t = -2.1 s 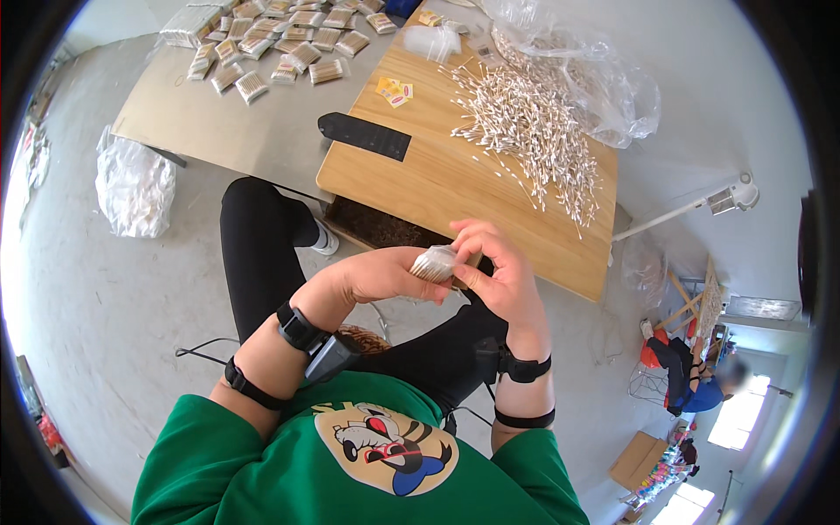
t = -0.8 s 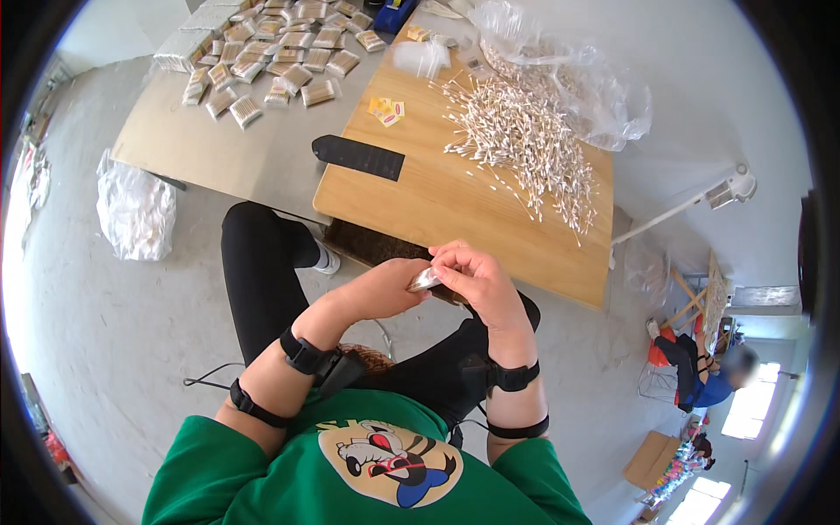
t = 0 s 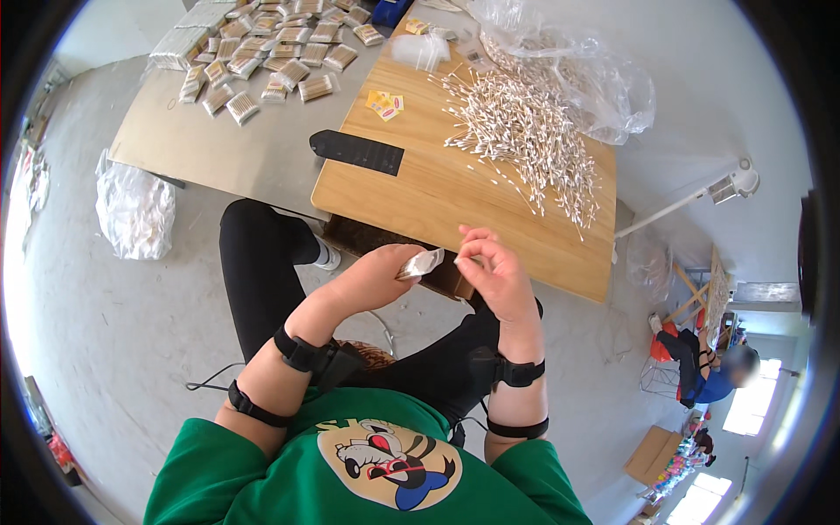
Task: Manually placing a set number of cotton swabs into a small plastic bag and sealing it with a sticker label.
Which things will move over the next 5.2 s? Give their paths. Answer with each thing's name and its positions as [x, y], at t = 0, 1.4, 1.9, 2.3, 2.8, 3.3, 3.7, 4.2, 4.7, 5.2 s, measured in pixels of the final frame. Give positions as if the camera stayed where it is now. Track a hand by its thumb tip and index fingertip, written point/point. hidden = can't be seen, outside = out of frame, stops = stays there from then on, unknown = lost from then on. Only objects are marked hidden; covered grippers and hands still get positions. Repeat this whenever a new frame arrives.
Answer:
small clear bag filled with cotton swabs: [420, 265] [409, 200] [409, 199] [410, 198] [426, 225] [413, 255] [411, 275] [404, 283] [406, 280] [410, 278]
left hand: [411, 277]/[425, 258] [411, 189]/[408, 193] [404, 185]/[406, 193] [411, 203]/[410, 195] [415, 243]/[407, 230] [405, 256]/[409, 246] [401, 262]/[405, 257] [392, 269]/[394, 266] [400, 269]/[400, 265] [406, 272]/[404, 268]
right hand: [458, 264]/[459, 261] [417, 193]/[422, 198] [419, 193]/[421, 198] [427, 187]/[425, 193] [457, 201]/[453, 209] [435, 254]/[434, 257] [428, 269]/[431, 272] [421, 281]/[425, 279] stops

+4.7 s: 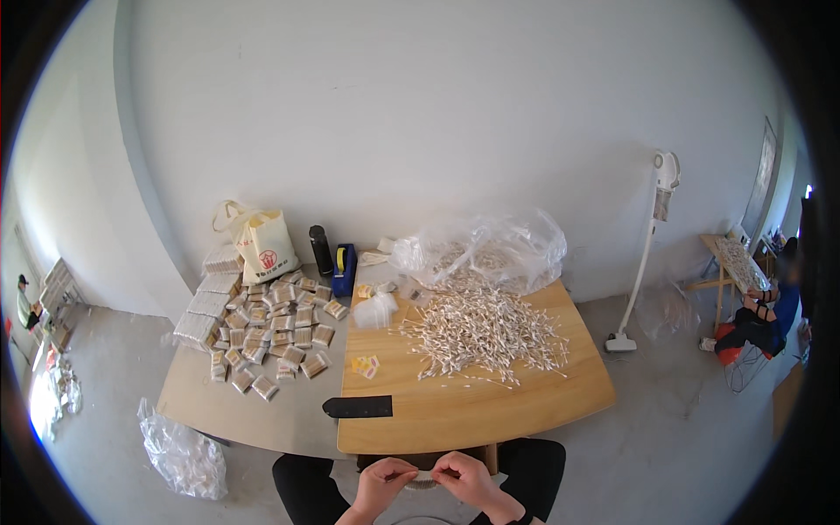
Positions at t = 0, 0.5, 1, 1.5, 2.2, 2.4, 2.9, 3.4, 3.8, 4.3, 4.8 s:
small clear bag filled with cotton swabs: [423, 479] [423, 476] [426, 475] [424, 474] [431, 472] [433, 471] [436, 469] [413, 440] [413, 431] [419, 432] [424, 439]
left hand: [416, 473]/[415, 471] [420, 474]/[417, 472] [424, 475]/[420, 471] [422, 475]/[419, 471] [428, 477]/[426, 472] [428, 478]/[425, 472] [419, 474]/[413, 468] [409, 437]/[411, 433] [406, 427]/[411, 424] [410, 430]/[415, 426] [416, 424]/[423, 422]
right hand: [433, 474]/[435, 472] [428, 476]/[431, 471] [429, 474]/[433, 469] [430, 475]/[433, 468] [434, 475]/[439, 470] [438, 476]/[444, 471] [448, 463]/[452, 461] [417, 437]/[421, 436] [415, 426]/[420, 428] [422, 428]/[423, 429] [424, 423]/[421, 427]

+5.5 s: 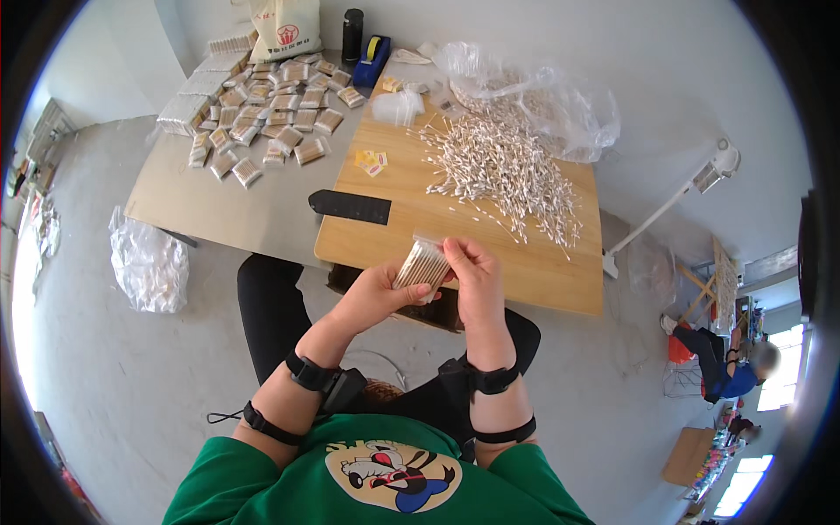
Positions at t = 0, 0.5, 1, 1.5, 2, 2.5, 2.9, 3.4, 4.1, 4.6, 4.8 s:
small clear bag filled with cotton swabs: [423, 268] [430, 301] [408, 267] [402, 266] [395, 269] [407, 246] [408, 266] [397, 275] [403, 293] [409, 307] [405, 314]
left hand: [428, 284]/[434, 270] [432, 323]/[439, 310] [416, 281]/[399, 233] [419, 261]/[403, 236] [407, 262]/[400, 250] [396, 267]/[383, 228] [396, 274]/[391, 241] [371, 261]/[383, 255] [400, 287]/[396, 282] [411, 313]/[410, 301] [407, 315]/[406, 307]
right hand: [447, 241]/[437, 245] [429, 259]/[433, 270] [408, 233]/[415, 239] [398, 237]/[406, 244] [392, 243]/[401, 249] [432, 224]/[439, 227] [445, 233]/[446, 237] [426, 247]/[426, 252] [423, 270]/[427, 274] [412, 306]/[419, 300] [413, 314]/[419, 306]

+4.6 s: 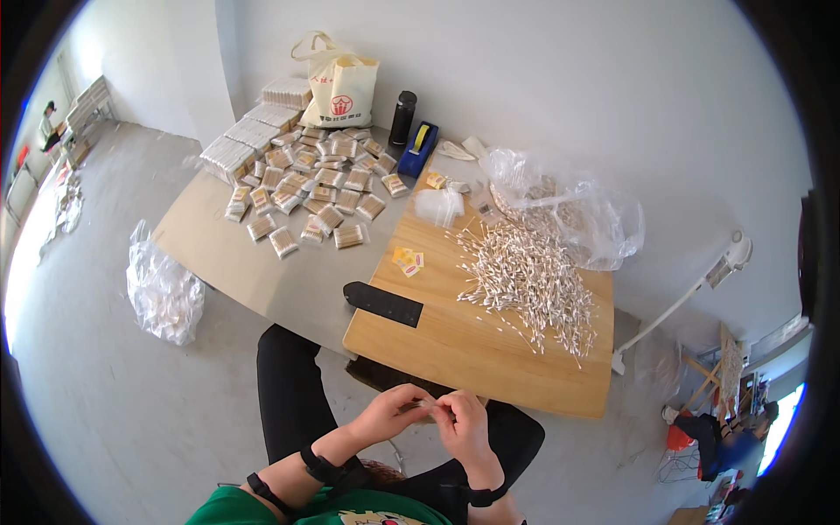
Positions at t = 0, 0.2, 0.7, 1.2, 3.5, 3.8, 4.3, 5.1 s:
small clear bag filled with cotton swabs: [429, 409] [425, 416] [430, 432] [416, 409] [324, 221] [315, 174] stops
small empty clear plastic bag: hidden hidden hidden hidden hidden hidden [423, 208] [411, 395]
left hand: [429, 414]/[430, 402] [426, 416]/[425, 408] [414, 441]/[420, 433] [404, 414]/[406, 409] [321, 214]/[328, 215] [412, 238]/[415, 219] [414, 234]/[414, 217] [402, 390]/[402, 388]
right hand: [432, 409]/[440, 405] [431, 415]/[439, 410] [434, 442]/[441, 438] [424, 423]/[435, 421] [438, 346]/[445, 330] [436, 344]/[441, 327] [432, 344]/[438, 326] [421, 392]/[413, 392]

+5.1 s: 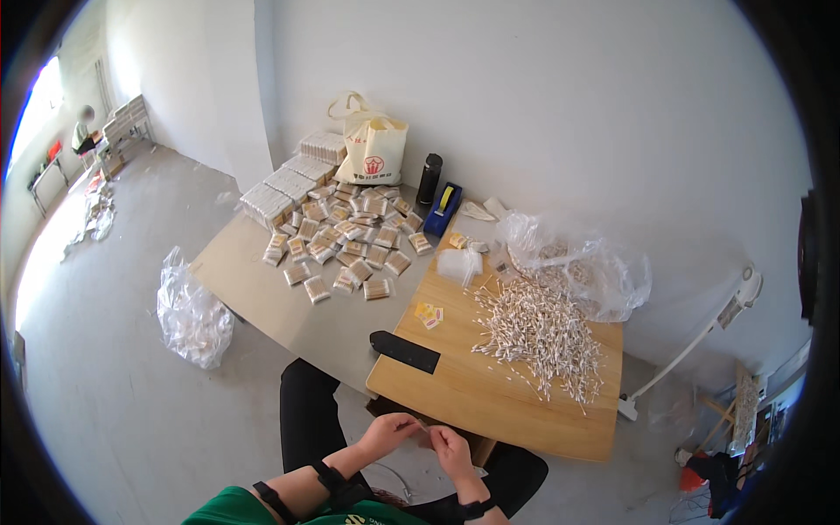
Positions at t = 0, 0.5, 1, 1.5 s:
small empty clear plastic bag: [424, 432] [422, 459] [432, 485] [429, 506]
left hand: [416, 427]/[416, 426] [419, 449]/[417, 452] [425, 476]/[427, 473] [425, 483]/[419, 486]
right hand: [433, 430]/[427, 429] [424, 454]/[424, 461] [434, 468]/[434, 473] [449, 487]/[438, 494]

